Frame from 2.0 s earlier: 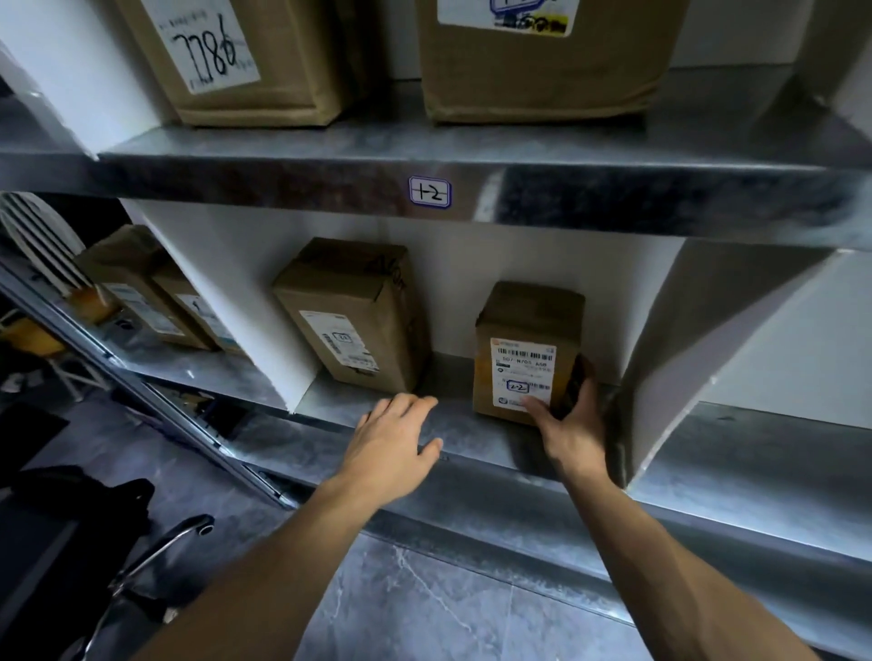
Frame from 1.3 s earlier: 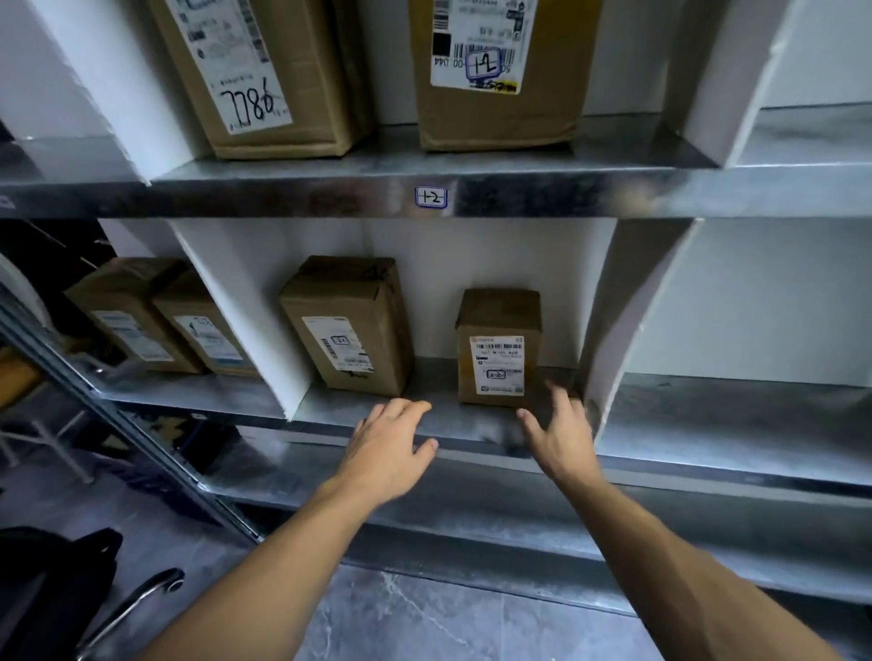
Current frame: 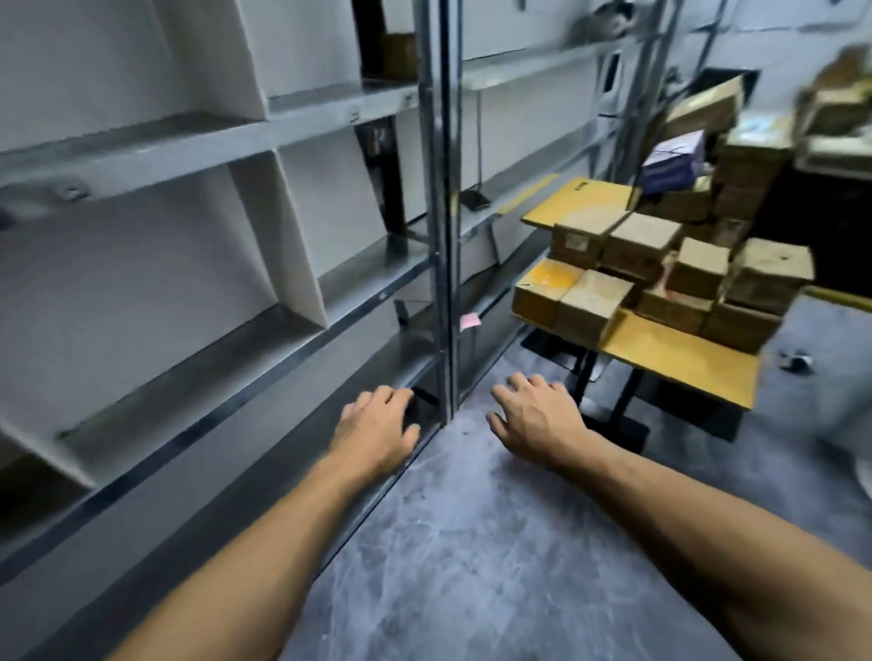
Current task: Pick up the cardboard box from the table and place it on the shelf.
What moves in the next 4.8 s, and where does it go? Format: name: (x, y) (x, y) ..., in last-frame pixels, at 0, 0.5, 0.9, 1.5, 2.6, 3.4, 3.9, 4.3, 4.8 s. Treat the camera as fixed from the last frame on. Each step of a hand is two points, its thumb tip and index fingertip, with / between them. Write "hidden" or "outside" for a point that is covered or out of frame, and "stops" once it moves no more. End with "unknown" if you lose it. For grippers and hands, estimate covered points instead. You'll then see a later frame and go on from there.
taped brown box with torn QR label: (594, 307) (594, 307) (594, 307) (599, 301) (633, 294) (640, 285) (641, 283) (639, 280) (639, 270)
left hand: (417, 422)/(410, 389) (595, 338)/(586, 316) (596, 309)/(591, 293) (585, 294)/(582, 288) (617, 285)/(610, 269) (652, 285)/(633, 264) (639, 281)/(620, 266) (648, 278)/(627, 259) (643, 278)/(629, 252)
right hand: (487, 413)/(503, 403) (653, 342)/(661, 333) (638, 322)/(643, 317) (609, 298)/(614, 290) (650, 300)/(656, 283) (671, 280)/(666, 279) (678, 278)/(674, 275) (682, 285)/(690, 259) (675, 269)/(681, 250)

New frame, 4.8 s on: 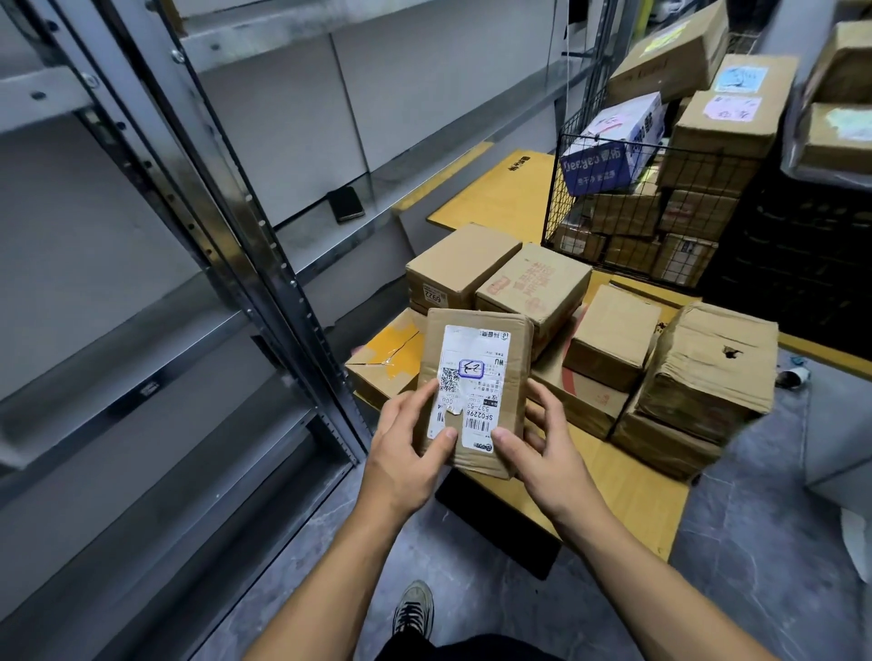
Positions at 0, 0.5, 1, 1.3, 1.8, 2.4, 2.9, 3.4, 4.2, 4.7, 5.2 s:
taped brown box with torn QR label: (473, 388) (373, 386) (138, 424) outside outside outside outside outside outside stops
left hand: (452, 429)/(436, 375) (351, 449)/(325, 393) (72, 556)/(21, 483) outside outside outside outside outside outside outside outside
right hand: (491, 431)/(520, 376) (380, 427)/(411, 365) (137, 480)/(167, 404) outside/(1, 478) outside outside outside outside outside outside outside

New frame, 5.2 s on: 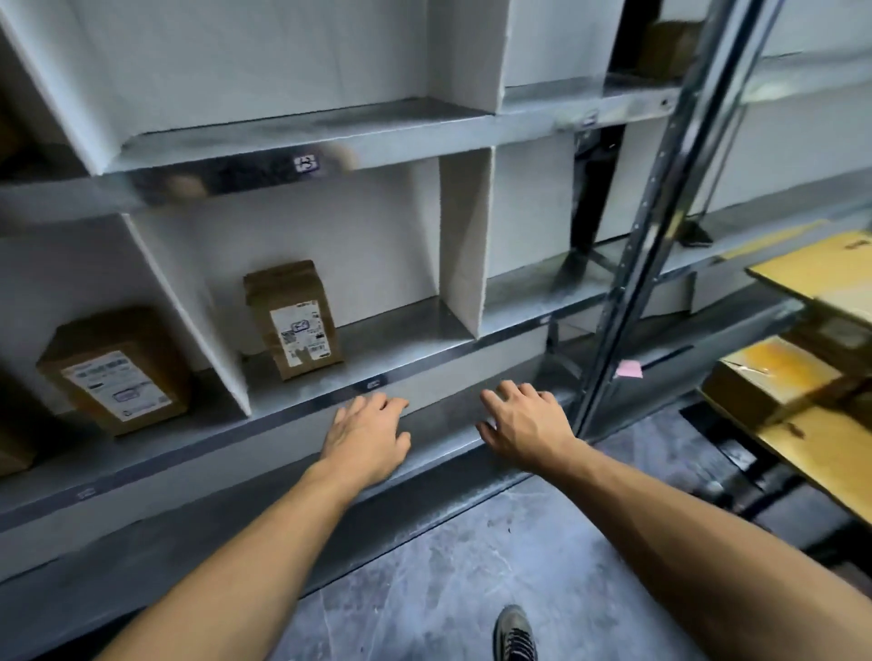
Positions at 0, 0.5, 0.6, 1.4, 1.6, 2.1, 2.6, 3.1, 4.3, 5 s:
cardboard box with orange-yellow tape: (770, 382) (770, 382) (770, 382) (770, 382) (779, 378) (777, 381) (814, 375) (806, 381) (621, 492) (517, 454)
left hand: (408, 426)/(405, 394) (613, 394)/(612, 365) (667, 392)/(666, 364) (768, 365)/(763, 353) (766, 364)/(758, 357) (758, 370)/(755, 355) (808, 364)/(807, 346) (844, 399)/(793, 361) (621, 541)/(572, 487) (516, 521)/(478, 464)
right hand: (477, 421)/(489, 402) (700, 420)/(715, 410) (755, 420)/(769, 413) (807, 391)/(814, 387) (798, 385)/(804, 385) (785, 390)/(793, 382) (840, 391)/(845, 377) (864, 407)/(846, 384) (689, 511)/(684, 465) (536, 482)/(549, 415)

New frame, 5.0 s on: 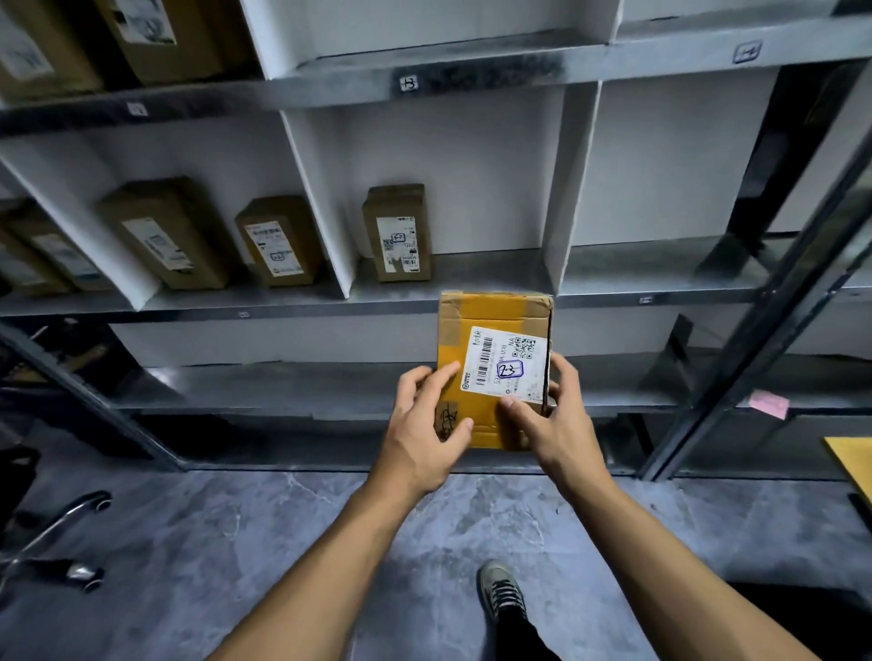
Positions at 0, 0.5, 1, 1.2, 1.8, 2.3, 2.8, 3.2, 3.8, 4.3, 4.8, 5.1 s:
cardboard box with orange-yellow tape: (493, 369) (510, 229) (500, 214) (493, 214) (488, 219) (484, 220) (482, 223) (482, 223) (482, 223) hidden hidden hidden
left hand: (468, 418)/(453, 362) (470, 283)/(455, 243) (452, 283)/(446, 257) (449, 279)/(443, 256) (447, 276)/(445, 259) (442, 282)/(438, 265) (449, 280)/(441, 261) (447, 321)/(444, 296) (621, 458)/(632, 422) outside outside outside
right hand: (500, 397)/(539, 349) (517, 255)/(543, 222) (510, 235)/(530, 216) (501, 234)/(520, 217) (493, 247)/(513, 227) (489, 249)/(506, 224) (510, 262)/(519, 258) (504, 328)/(516, 321) (707, 509)/(735, 498) outside outside unknown

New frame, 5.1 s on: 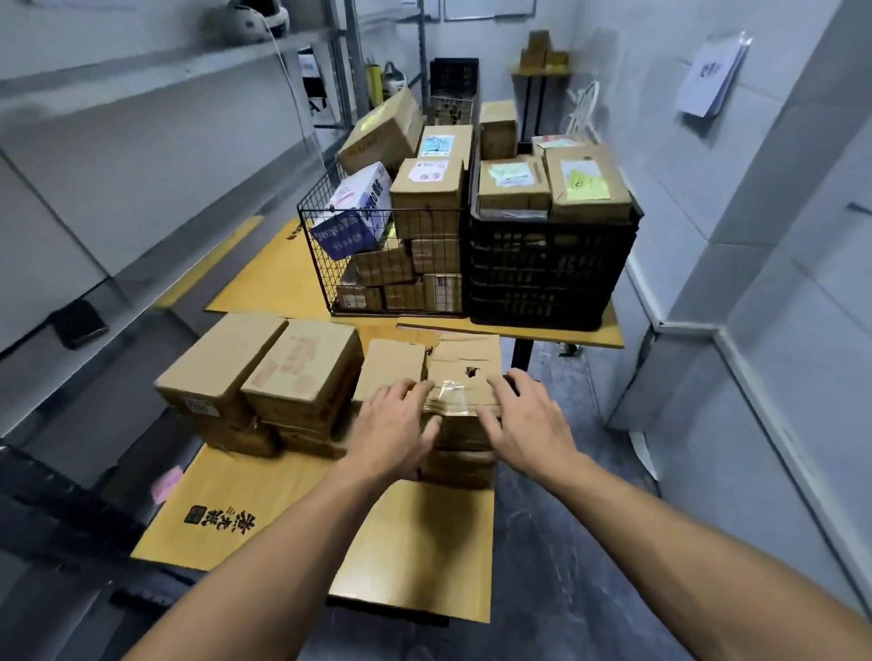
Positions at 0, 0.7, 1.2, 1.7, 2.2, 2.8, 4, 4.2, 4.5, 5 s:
crumpled cardboard box with a hole: (462, 386) (470, 376) (482, 353) (485, 346) (494, 346) (472, 351) outside hidden outside outside
left hand: (441, 411)/(430, 374) (455, 390)/(447, 359) (458, 369)/(441, 340) (486, 378)/(458, 338) (483, 370)/(452, 334) (455, 384)/(423, 347) outside unknown
right hand: (479, 405)/(489, 378) (483, 380)/(492, 362) (520, 363)/(522, 342) (509, 373)/(518, 334) (531, 358)/(536, 328) (524, 362)/(519, 332) outside outside outside outside

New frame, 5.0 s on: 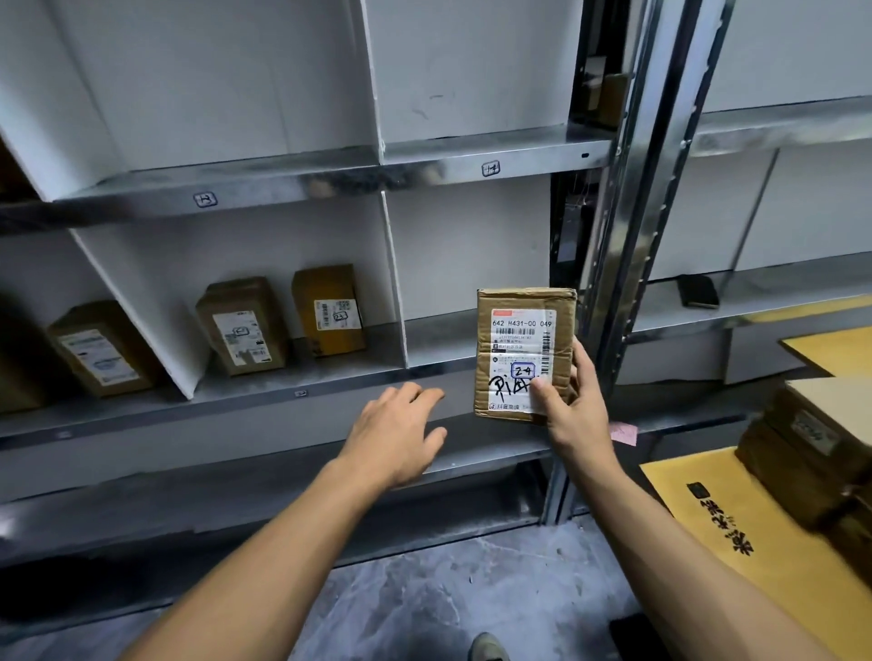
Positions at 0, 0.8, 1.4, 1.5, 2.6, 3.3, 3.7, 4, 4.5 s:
crumpled cardboard box with a hole: (525, 354) (450, 268) (443, 282) (444, 282) (444, 293) hidden hidden hidden hidden
left hand: (445, 420)/(442, 381) (430, 332)/(426, 312) (423, 339)/(420, 324) (423, 340)/(421, 324) (603, 438)/(616, 413) outside outside outside outside
right hand: (536, 379)/(564, 336) (455, 297)/(467, 277) (451, 326)/(464, 300) (452, 324)/(465, 300) (682, 488)/(708, 477) outside outside outside outside

